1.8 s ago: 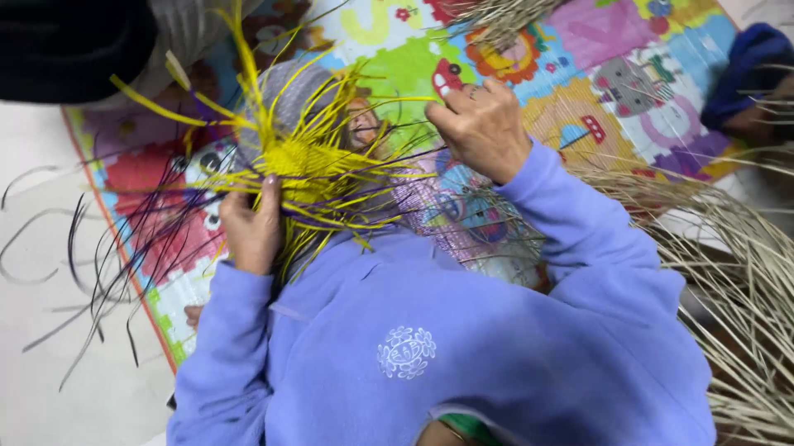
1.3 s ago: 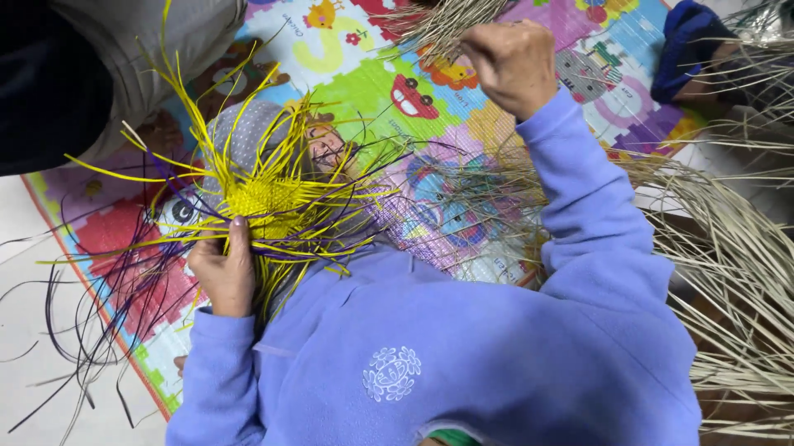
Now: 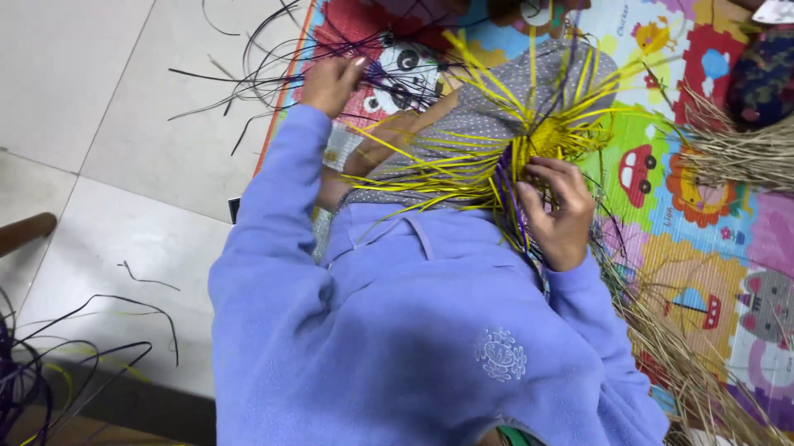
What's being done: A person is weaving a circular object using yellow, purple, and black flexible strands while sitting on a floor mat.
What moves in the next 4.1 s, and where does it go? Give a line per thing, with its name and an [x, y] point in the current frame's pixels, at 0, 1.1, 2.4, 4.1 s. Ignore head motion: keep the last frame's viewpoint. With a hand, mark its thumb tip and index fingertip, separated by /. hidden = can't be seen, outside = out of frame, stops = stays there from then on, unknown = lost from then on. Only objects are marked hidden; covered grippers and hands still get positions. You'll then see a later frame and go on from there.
yellow and purple woven piece: [543, 142] [524, 144] [540, 137] [585, 143]
long purple strand: hidden hidden [505, 113] [565, 146]
left hand: [364, 63]/[358, 81] [323, 132]/[320, 127] [484, 113]/[482, 109] [469, 124]/[466, 126]
right hand: [520, 184]/[526, 169] [506, 186]/[512, 171] [507, 159]/[516, 100] unknown

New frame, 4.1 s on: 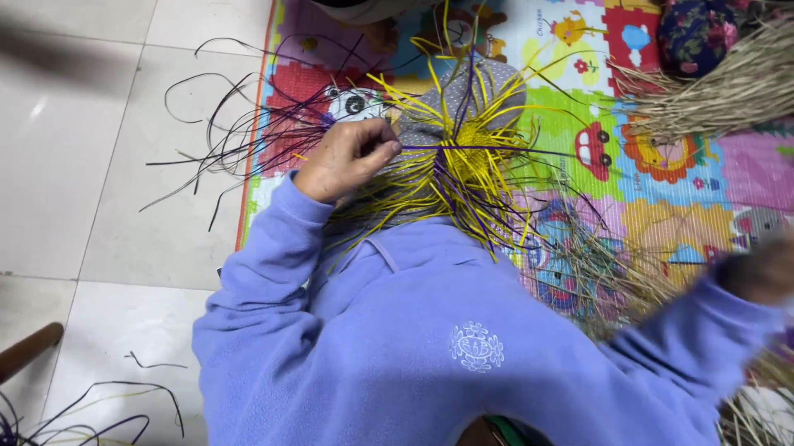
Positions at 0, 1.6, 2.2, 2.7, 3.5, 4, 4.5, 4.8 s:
long purple strand: [478, 149] [436, 166] [467, 188] [452, 181] [472, 199] [484, 163] [500, 126] [489, 121]

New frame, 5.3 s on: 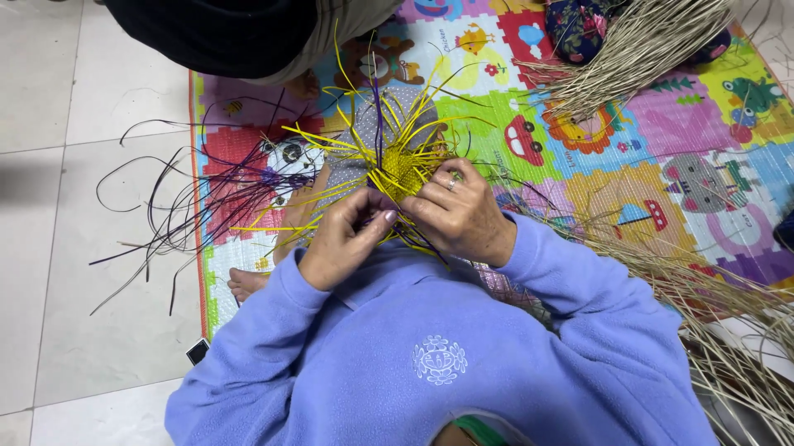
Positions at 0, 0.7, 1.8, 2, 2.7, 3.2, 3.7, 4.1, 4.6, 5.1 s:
yellow and purple woven piece: [398, 168] [398, 168] [398, 168] [398, 168] [384, 188] [378, 187] [377, 186] [375, 182] [369, 184] [358, 185]
long purple strand: [399, 206] [420, 173] [383, 196] [382, 188] [362, 173] [344, 175] [323, 185] [319, 179] [323, 184] [341, 178]
left hand: [393, 217]/[395, 212] [305, 191]/[306, 190] [372, 202]/[371, 201] [347, 197]/[348, 202] [339, 180]/[341, 183] [313, 190]/[309, 197] [264, 211]/[261, 213] [249, 201]/[249, 206] [264, 179]/[261, 179] [329, 185]/[329, 185]
right hand: [405, 205]/[404, 204] [575, 168]/[573, 166] [399, 191]/[392, 188] [411, 177]/[408, 177] [381, 175]/[385, 171] [372, 172]/[379, 169] [379, 167]/[380, 165] [377, 166]/[379, 165] [368, 169]/[371, 167] [356, 180]/[361, 177]

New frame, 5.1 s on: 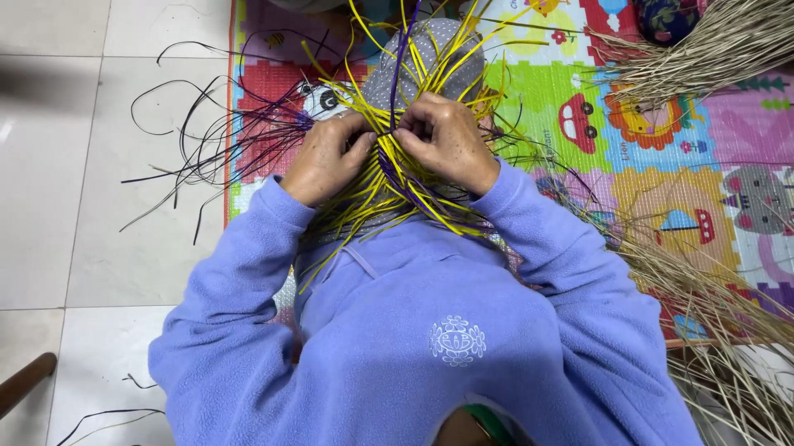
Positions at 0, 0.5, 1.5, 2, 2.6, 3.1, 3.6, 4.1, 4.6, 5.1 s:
yellow and purple woven piece: [407, 144] [401, 136] [405, 143] [413, 139] [405, 135] [409, 135] [411, 143] [415, 127] [420, 146] [416, 148]
left hand: [371, 139]/[371, 139] [373, 140]/[370, 148] [382, 146]/[373, 144] [381, 142]/[378, 149] [380, 142]/[375, 144] [382, 143]/[375, 147] [387, 142]/[382, 151] [393, 135]/[381, 138] [397, 150]/[382, 155] [393, 146]/[382, 161]
right hand: [401, 138]/[406, 135] [394, 148]/[405, 142] [399, 124]/[403, 127] [404, 189]/[404, 194] [364, 165]/[358, 160] [366, 161]/[355, 161] [415, 201]/[411, 198] [407, 190]/[410, 152] [482, 230]/[442, 174] [399, 161]/[407, 150]

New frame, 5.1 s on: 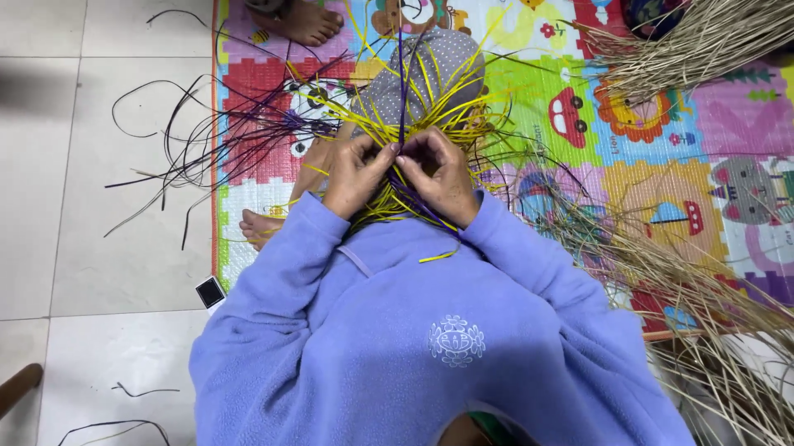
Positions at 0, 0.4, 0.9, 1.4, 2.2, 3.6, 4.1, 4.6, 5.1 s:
left hand: [393, 147]/[382, 162] [393, 151]/[391, 155] [389, 149]/[387, 162] [369, 176]/[378, 167] [377, 145]/[369, 153] [386, 162]/[380, 163] [390, 162]/[386, 161] [389, 160]/[387, 160] [377, 156]/[378, 160]
right hand: [399, 162]/[407, 151] [401, 158]/[404, 147] [403, 160]/[400, 150] [403, 160]/[393, 153] [401, 158]/[391, 149] [407, 183]/[410, 183] [404, 141]/[394, 132] [415, 120]/[397, 106] [402, 157]/[397, 155]

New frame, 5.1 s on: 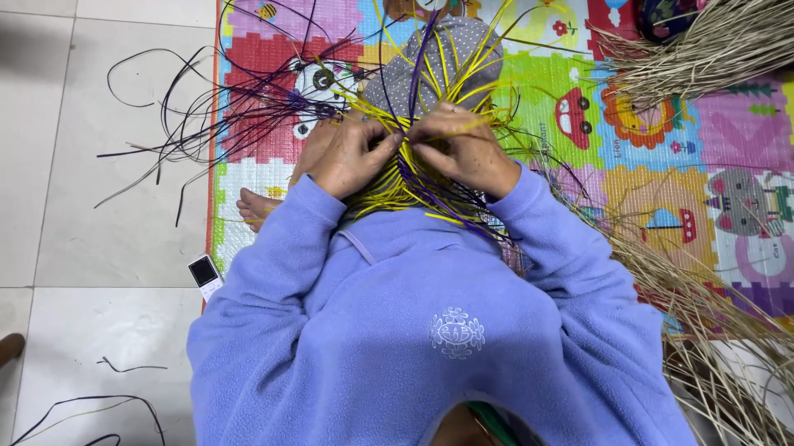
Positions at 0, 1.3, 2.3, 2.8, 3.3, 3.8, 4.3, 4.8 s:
left hand: [387, 142]/[387, 146] [398, 149]/[397, 149] [393, 148]/[391, 147] [397, 142]/[396, 144] [386, 136]/[389, 148] [386, 138]/[386, 151] [400, 141]/[393, 142] [390, 124]/[376, 164]
right hand: [415, 144]/[409, 142] [404, 137]/[399, 128] [407, 153]/[412, 131] [402, 177]/[395, 157] [412, 156]/[414, 149] [400, 167]/[402, 169] [403, 179]/[420, 165] [401, 172]/[410, 163]

